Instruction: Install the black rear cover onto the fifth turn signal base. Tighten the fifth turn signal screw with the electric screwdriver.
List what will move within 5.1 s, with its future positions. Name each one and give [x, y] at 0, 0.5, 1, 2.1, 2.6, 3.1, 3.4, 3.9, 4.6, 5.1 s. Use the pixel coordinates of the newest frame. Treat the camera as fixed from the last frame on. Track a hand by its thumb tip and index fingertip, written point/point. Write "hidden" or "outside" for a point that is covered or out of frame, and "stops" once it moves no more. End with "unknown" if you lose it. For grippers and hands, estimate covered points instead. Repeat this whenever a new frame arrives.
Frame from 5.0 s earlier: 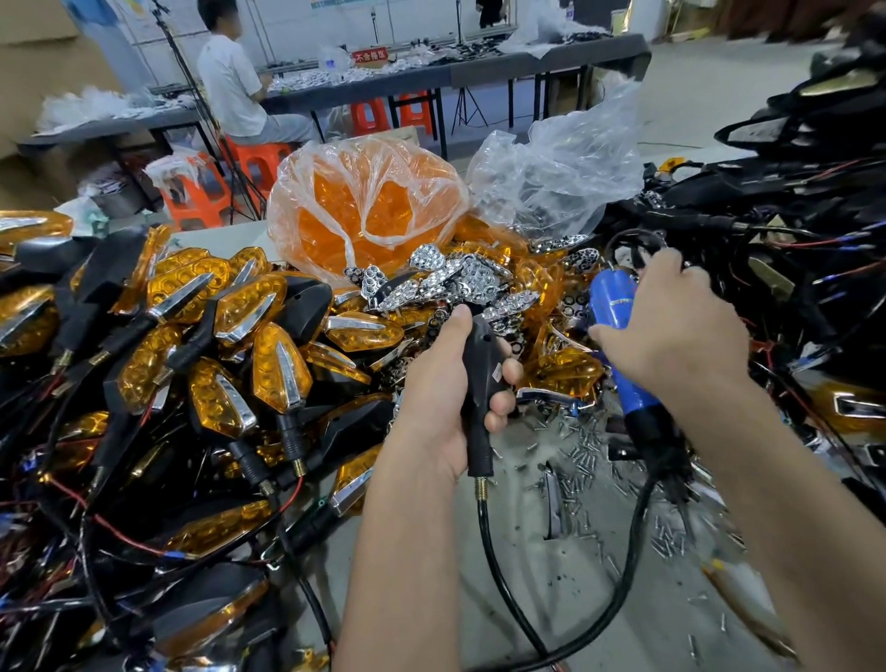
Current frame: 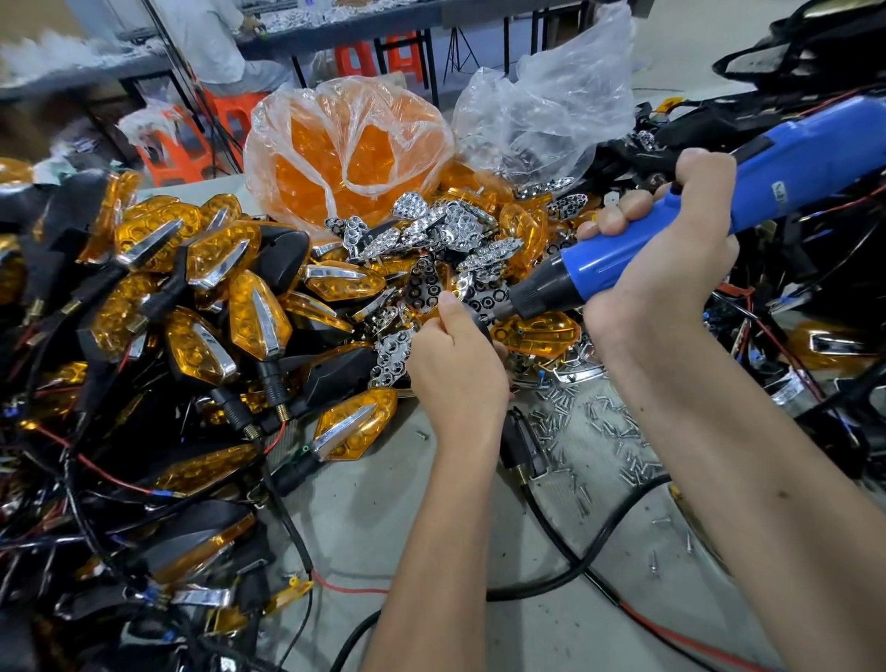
black turn signal with amber lens: [468, 319] [470, 313] [458, 314] [525, 235] [368, 145] [161, 183] [188, 198] [178, 209] stops
blue electric screwdriver: hidden hidden [715, 189] [602, 289] stops
left hand: [441, 291]/[489, 331] [443, 283]/[488, 322] [441, 259]/[495, 290] [530, 290]/[468, 272] [171, 256]/[207, 276] outside [54, 333]/outside [433, 284]/[438, 277] [463, 288]/[470, 284] [462, 284]/[463, 276]

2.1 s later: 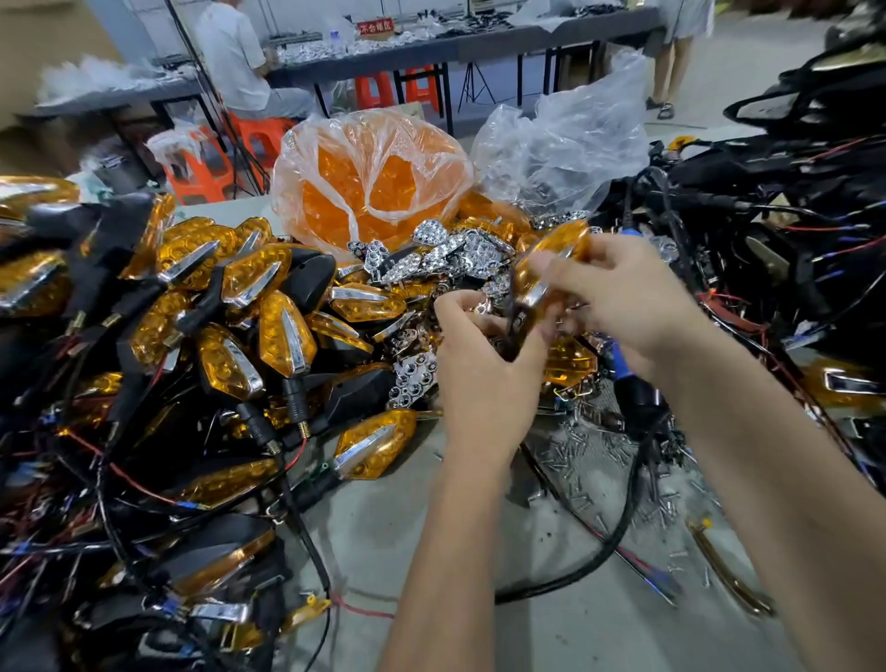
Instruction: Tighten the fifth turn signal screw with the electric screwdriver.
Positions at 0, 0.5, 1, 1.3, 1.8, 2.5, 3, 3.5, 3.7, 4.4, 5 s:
black turn signal with amber lens: [545, 266] [403, 180] [204, 207] [229, 222] [220, 231] stops
amber lens: hidden hidden hidden hidden hidden hidden [463, 318] [492, 316] [480, 320] [483, 296] [495, 280]
chrome trim strip: hidden hidden hidden hidden hidden hidden hidden [560, 336] [553, 342] [553, 260] [514, 263]
left hand: [550, 319]/[491, 299] [219, 278]/[249, 297] [31, 402]/outside [104, 345]/[44, 321] [455, 310]/[461, 304] [484, 314]/[491, 311] [483, 311]/[485, 303] [482, 294]/[485, 301] [472, 303]/[458, 304] [460, 295]/[462, 288] [482, 290]/[507, 276]
right hand: [531, 259]/[536, 271] [415, 139]/[427, 165] [163, 184]/[162, 181] [185, 211]/[198, 169] [533, 291]/[529, 297] [568, 309]/[532, 281] [534, 312]/[541, 308] [577, 262]/[564, 255] [546, 341]/[536, 332] [558, 255]/[529, 230] [537, 252]/[533, 270]

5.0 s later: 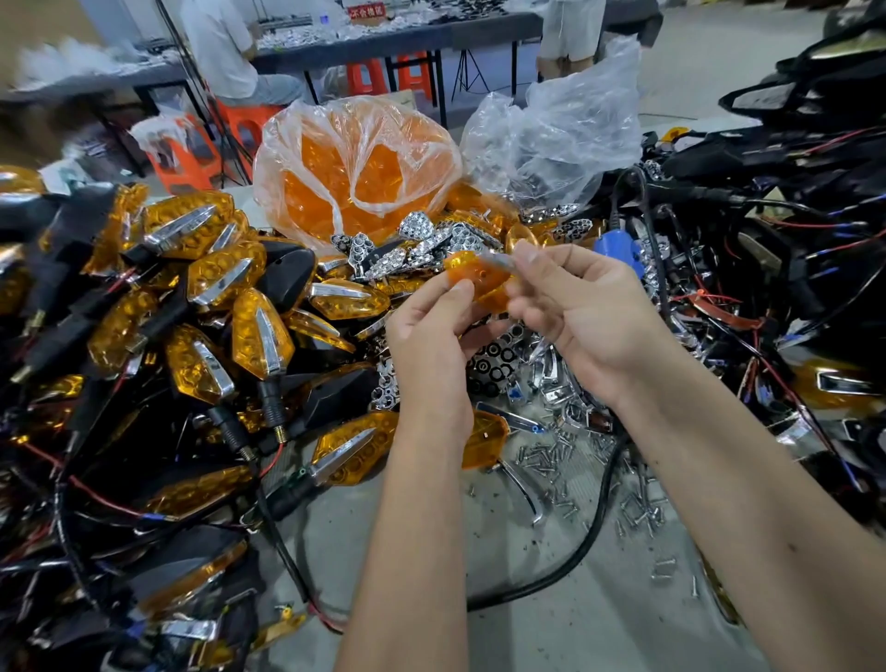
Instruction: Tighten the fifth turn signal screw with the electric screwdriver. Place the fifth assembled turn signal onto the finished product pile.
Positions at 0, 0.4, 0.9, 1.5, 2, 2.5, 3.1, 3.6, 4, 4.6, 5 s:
amber lens: [479, 277] [473, 279] [476, 291] [480, 316] [500, 318] [494, 312] [482, 302] [500, 316] [527, 286] [518, 311] [518, 313]
chrome trim strip: [498, 260] [492, 264] [492, 278] [496, 310] [511, 309] [495, 305] [494, 299] [496, 305] [517, 265] [513, 291] [513, 298]
left hand: [467, 287]/[492, 273] [456, 277]/[480, 264] [485, 264]/[490, 280] [489, 288]/[488, 296] [512, 295]/[501, 302] [505, 315]/[492, 316] [492, 291]/[500, 301] [492, 301]/[497, 307] [508, 287]/[511, 263] [494, 304]/[516, 282] [498, 299]/[494, 280]
right hand: [522, 248]/[519, 267] [516, 250]/[508, 290] [503, 263]/[510, 303] [498, 325]/[495, 312] [521, 329]/[515, 317] [502, 342]/[511, 321] [494, 314]/[497, 300] [525, 316]/[479, 288] [524, 278]/[504, 288] [512, 306]/[500, 308] [514, 308]/[498, 325]

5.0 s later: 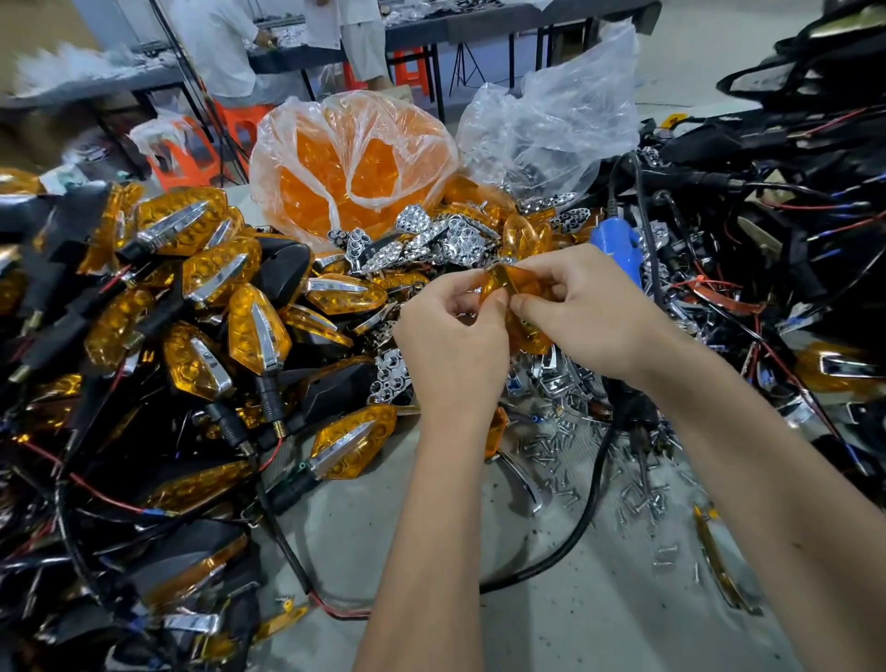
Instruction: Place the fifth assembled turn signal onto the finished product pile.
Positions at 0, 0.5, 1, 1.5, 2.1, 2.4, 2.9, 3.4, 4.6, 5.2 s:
amber lens: [515, 302] [506, 301] [511, 279] [515, 291] [530, 281] [521, 279] [511, 274] [546, 312] [432, 375] [432, 375]
chrome trim strip: [509, 287] [500, 284] [503, 266] [503, 281] [518, 255] [514, 264] [498, 259] [537, 288] hidden hidden
left hand: [494, 289]/[491, 270] [491, 292]/[488, 278] [487, 285]/[481, 240] [481, 294]/[493, 277] [500, 270]/[493, 234] [491, 275]/[496, 239] [476, 274]/[480, 231] [495, 355]/[495, 322] [412, 291]/[423, 288] [654, 261]/[670, 261]
right hand: [511, 298]/[495, 315] [506, 298]/[486, 299] [515, 290]/[494, 260] [523, 291]/[511, 285] [506, 280]/[505, 274] [511, 290]/[518, 286] [503, 284]/[516, 276] [521, 309]/[539, 309] [502, 351]/[518, 351] [707, 239]/[701, 256]

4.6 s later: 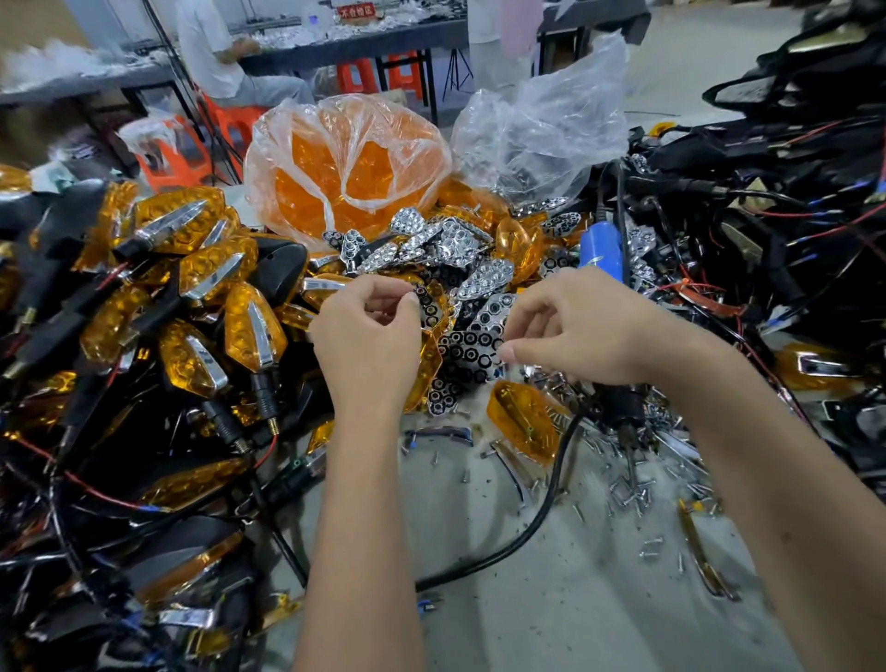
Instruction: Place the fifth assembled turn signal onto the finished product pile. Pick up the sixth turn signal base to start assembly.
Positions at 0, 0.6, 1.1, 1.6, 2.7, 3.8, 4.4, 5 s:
black turn signal base with white LED board: hidden hidden hidden [730, 272] [503, 285] [507, 312] [502, 286] [502, 281]
left hand: [407, 291]/[417, 289] [640, 264]/[655, 264] [732, 273]/[744, 268] [695, 228]/[699, 266] [507, 276]/[512, 304] [506, 324]/[522, 315] [516, 301]/[505, 306] [517, 307]/[506, 297]
right hand: [494, 350]/[510, 351] [689, 243]/[684, 260] [757, 203]/[761, 205] [786, 253]/[808, 268] [498, 232]/[510, 246] [500, 263]/[526, 284] [514, 249]/[516, 255] [512, 237]/[511, 244]

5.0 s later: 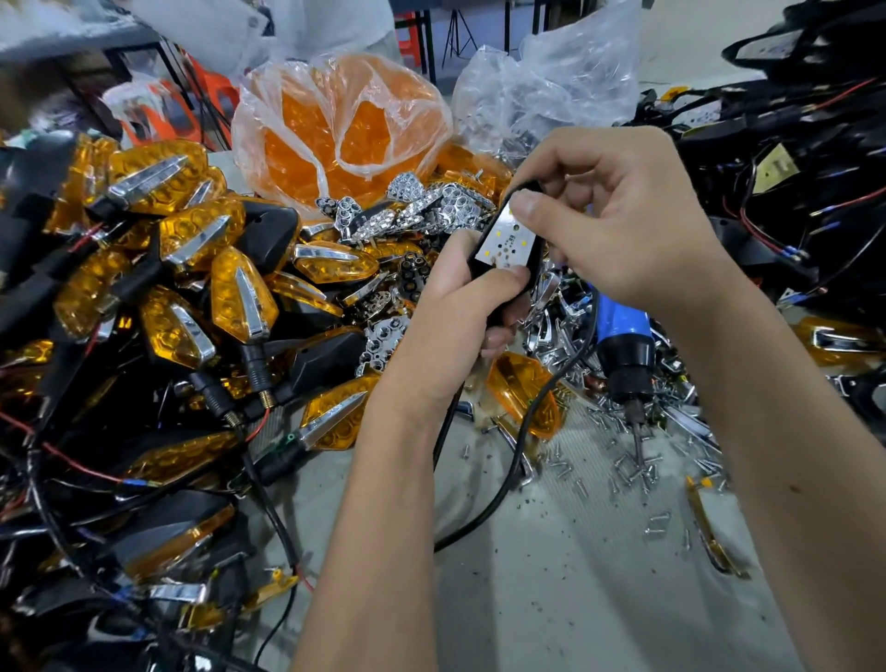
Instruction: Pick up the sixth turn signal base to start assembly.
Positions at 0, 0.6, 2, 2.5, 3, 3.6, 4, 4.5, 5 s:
black turn signal base with white LED board: [508, 245] [503, 294] [484, 287] [341, 268] [387, 270] [471, 274] [477, 293] [477, 297] [471, 307]
chrome reflector insert: hidden hidden hidden [483, 307] [479, 304] [517, 220] [490, 264] [474, 273] [470, 289]
left hand: [523, 274]/[511, 263] [507, 276]/[522, 259] [475, 265]/[496, 281] [332, 257]/[352, 257] [373, 258]/[404, 265] [460, 263]/[493, 271] [446, 266]/[483, 273] [447, 263]/[482, 266] [447, 275]/[479, 268]
right hand: [520, 197]/[518, 205] [500, 256]/[501, 259] [488, 250]/[493, 221] [470, 323]/[472, 292] [482, 277]/[528, 289] [519, 160]/[519, 220] [466, 256]/[465, 208] [448, 263]/[462, 218] [458, 297]/[455, 243]

